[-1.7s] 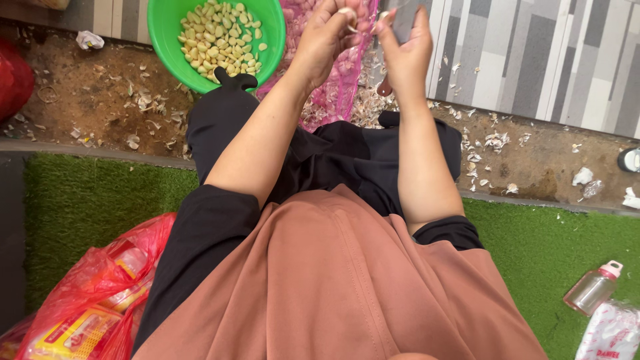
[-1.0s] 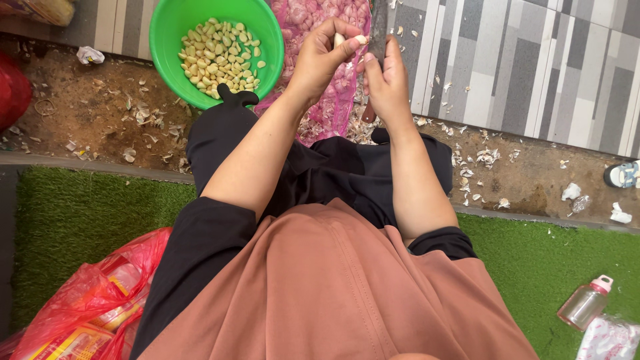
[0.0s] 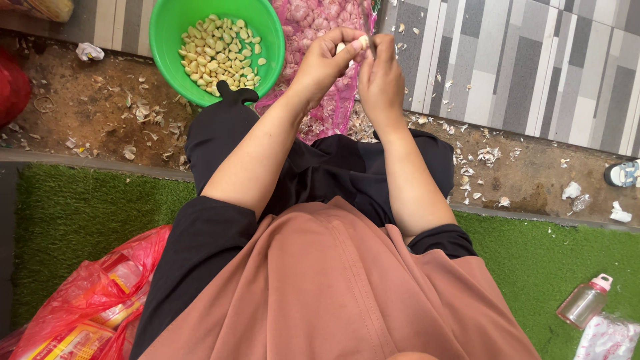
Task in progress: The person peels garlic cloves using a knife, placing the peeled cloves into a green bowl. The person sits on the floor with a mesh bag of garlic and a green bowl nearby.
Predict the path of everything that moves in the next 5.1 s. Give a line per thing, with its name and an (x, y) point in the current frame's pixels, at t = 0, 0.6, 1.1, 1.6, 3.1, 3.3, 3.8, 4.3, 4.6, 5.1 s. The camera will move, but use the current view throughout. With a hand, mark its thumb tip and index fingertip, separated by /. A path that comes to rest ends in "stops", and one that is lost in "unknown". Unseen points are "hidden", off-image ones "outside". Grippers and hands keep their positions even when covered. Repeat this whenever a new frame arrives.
kitchen knife with brown handle: (371, 42) (376, 36) (371, 37) (377, 40) (365, 49) (364, 48) (384, 41) (363, 45) (375, 44) (361, 42)
right hand: (368, 53)/(373, 45) (371, 55)/(378, 28) (371, 58)/(374, 42) (374, 57)/(380, 37) (373, 65)/(373, 43) (372, 65)/(373, 45) (382, 55)/(385, 35) (373, 68)/(376, 41) (374, 62)/(377, 38) (370, 67)/(371, 41)

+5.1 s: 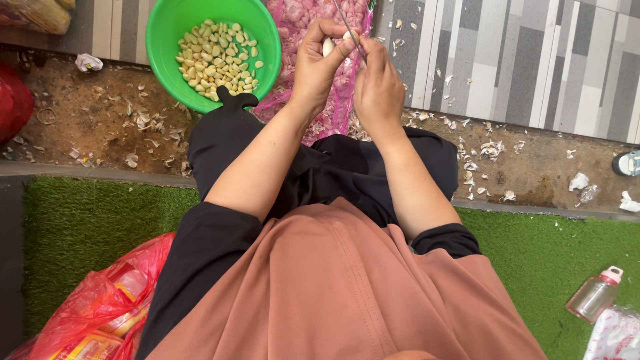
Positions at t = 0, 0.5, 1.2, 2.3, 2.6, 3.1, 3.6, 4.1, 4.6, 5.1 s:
kitchen knife with brown handle: (355, 42) (355, 39) (385, 36) (362, 38) (363, 38) (369, 37) (359, 40) (356, 44) (360, 40) (365, 44)
garlic clove: (350, 36) (349, 35) (354, 43) (353, 40) (355, 42) (356, 46) (353, 40) (350, 38) (353, 41) (354, 51)
left hand: (353, 41)/(345, 34) (352, 40)/(345, 34) (353, 45)/(353, 37) (352, 42)/(350, 37) (353, 44)/(351, 41) (353, 49)/(356, 42) (350, 44)/(349, 38) (347, 44)/(345, 32) (351, 44)/(353, 38) (357, 56)/(355, 43)
right hand: (365, 66)/(365, 40) (365, 67)/(365, 39) (380, 51)/(382, 37) (367, 61)/(370, 35) (365, 60)/(367, 38) (370, 56)/(372, 36) (364, 60)/(367, 37) (361, 62)/(365, 35) (365, 57)/(366, 37) (372, 55)/(371, 37)

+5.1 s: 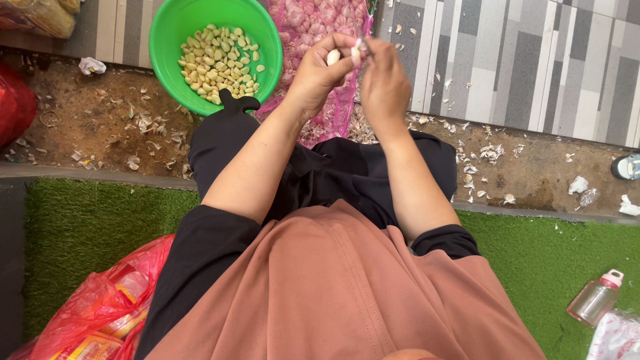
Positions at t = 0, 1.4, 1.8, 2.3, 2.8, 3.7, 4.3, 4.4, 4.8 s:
kitchen knife with brown handle: (365, 47) (364, 53) (365, 49) (361, 54) (354, 51) (405, 35) (385, 42) (378, 45) (370, 46)
garlic clove: (333, 57) (329, 57) (328, 56) (326, 54) (326, 54) (330, 45) (332, 38) (343, 45) (352, 43)
left hand: (358, 59)/(356, 46) (356, 55)/(356, 49) (350, 54)/(354, 50) (349, 52)/(353, 51) (348, 53)/(346, 55) (241, 5)/(247, 5) (333, 39)/(340, 28) (344, 46)/(350, 30) (352, 52)/(352, 36)
right hand: (372, 58)/(371, 41) (371, 70)/(368, 36) (369, 62)/(369, 47) (365, 67)/(365, 52) (366, 71)/(365, 54) (398, 51)/(405, 32) (372, 59)/(382, 36) (365, 63)/(376, 39) (363, 66)/(366, 45)

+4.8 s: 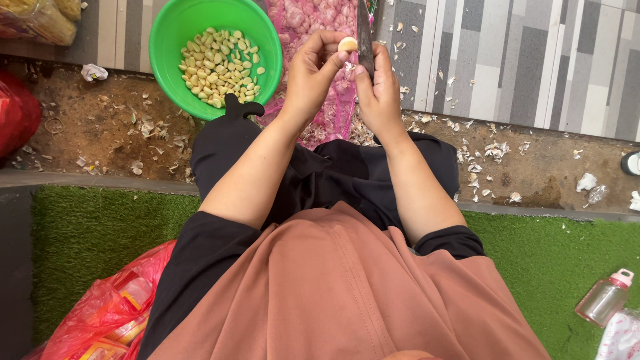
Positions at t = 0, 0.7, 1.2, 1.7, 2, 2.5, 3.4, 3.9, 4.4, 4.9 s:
kitchen knife with brown handle: (365, 47) (371, 46) (375, 44) (358, 58) (382, 39) (359, 45) (367, 38) (359, 45) (371, 40) (385, 37)
garlic clove: (347, 44) (350, 48) (355, 49) (349, 60) (356, 58) (351, 51) (355, 53) (350, 48) (353, 52) (347, 51)
left hand: (347, 53)/(347, 37) (350, 59)/(346, 47) (352, 59)/(353, 46) (348, 57)/(356, 48) (353, 60)/(359, 50) (352, 59)/(352, 46) (354, 60)/(355, 48) (352, 58)/(347, 43) (352, 59)/(355, 44) (346, 54)/(350, 38)
right hand: (359, 67)/(361, 46) (360, 65)/(362, 48) (361, 61)/(368, 41) (364, 66)/(367, 57) (386, 50)/(390, 43) (362, 67)/(364, 39) (368, 61)/(370, 45) (361, 67)/(363, 36) (366, 60)/(367, 44) (379, 54)/(380, 35)

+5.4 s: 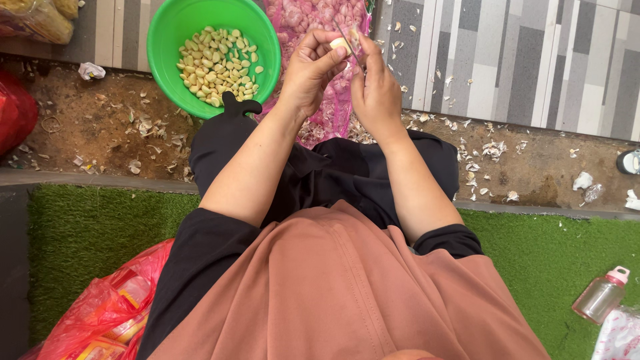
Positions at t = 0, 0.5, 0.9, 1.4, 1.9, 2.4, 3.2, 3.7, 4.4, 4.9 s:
kitchen knife with brown handle: (353, 50) (351, 50) (362, 37) (393, 31) (359, 44) (357, 39) (389, 43) (419, 34) (430, 35) (449, 38)
garlic clove: (340, 45) (339, 45) (353, 57) (340, 44) (345, 46) (348, 49) (349, 61) (287, 22) hidden hidden
left hand: (341, 48)/(336, 39) (343, 49)/(340, 41) (353, 61)/(354, 42) (338, 47)/(340, 33) (343, 50)/(341, 38) (347, 52)/(344, 44) (352, 63)/(356, 45) (297, 21)/(289, 14) (343, 39)/(336, 27) (315, 77)/(319, 53)
right hand: (358, 70)/(362, 34) (361, 70)/(359, 48) (374, 61)/(372, 42) (393, 46)/(395, 33) (359, 62)/(363, 31) (360, 63)/(365, 44) (388, 47)/(389, 37) (404, 40)/(410, 42) (411, 42)/(421, 19) (425, 60)/(434, 31)

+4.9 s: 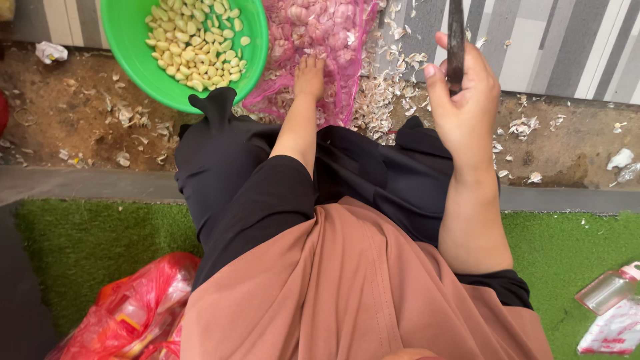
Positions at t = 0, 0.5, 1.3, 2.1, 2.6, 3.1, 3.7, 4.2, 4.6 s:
kitchen knife with brown handle: (456, 45) (446, 48) (380, 24) (366, 42) (366, 45) (381, 52) (389, 51) (391, 52) (397, 54)
small garlic bulb: hidden hidden (358, 14) (351, 47) (351, 47) (355, 45) (359, 55) (361, 54) (376, 51)
left hand: (319, 76)/(324, 51) (307, 74)/(309, 61) (365, 32)/outside (367, 70)/(346, 10) (361, 62)/(362, 18) (348, 47)/(344, 5) (363, 48)/(368, 45) (369, 54)/(367, 48) (338, 71)/(336, 48)
right hand: (429, 67)/(440, 37) (421, 75)/(431, 42) (373, 47)/(386, 11) (355, 71)/(373, 29) (355, 68)/(364, 31) (366, 64)/(375, 32) (370, 57)/(372, 37) (372, 58)/(369, 40) (379, 56)/(371, 39)

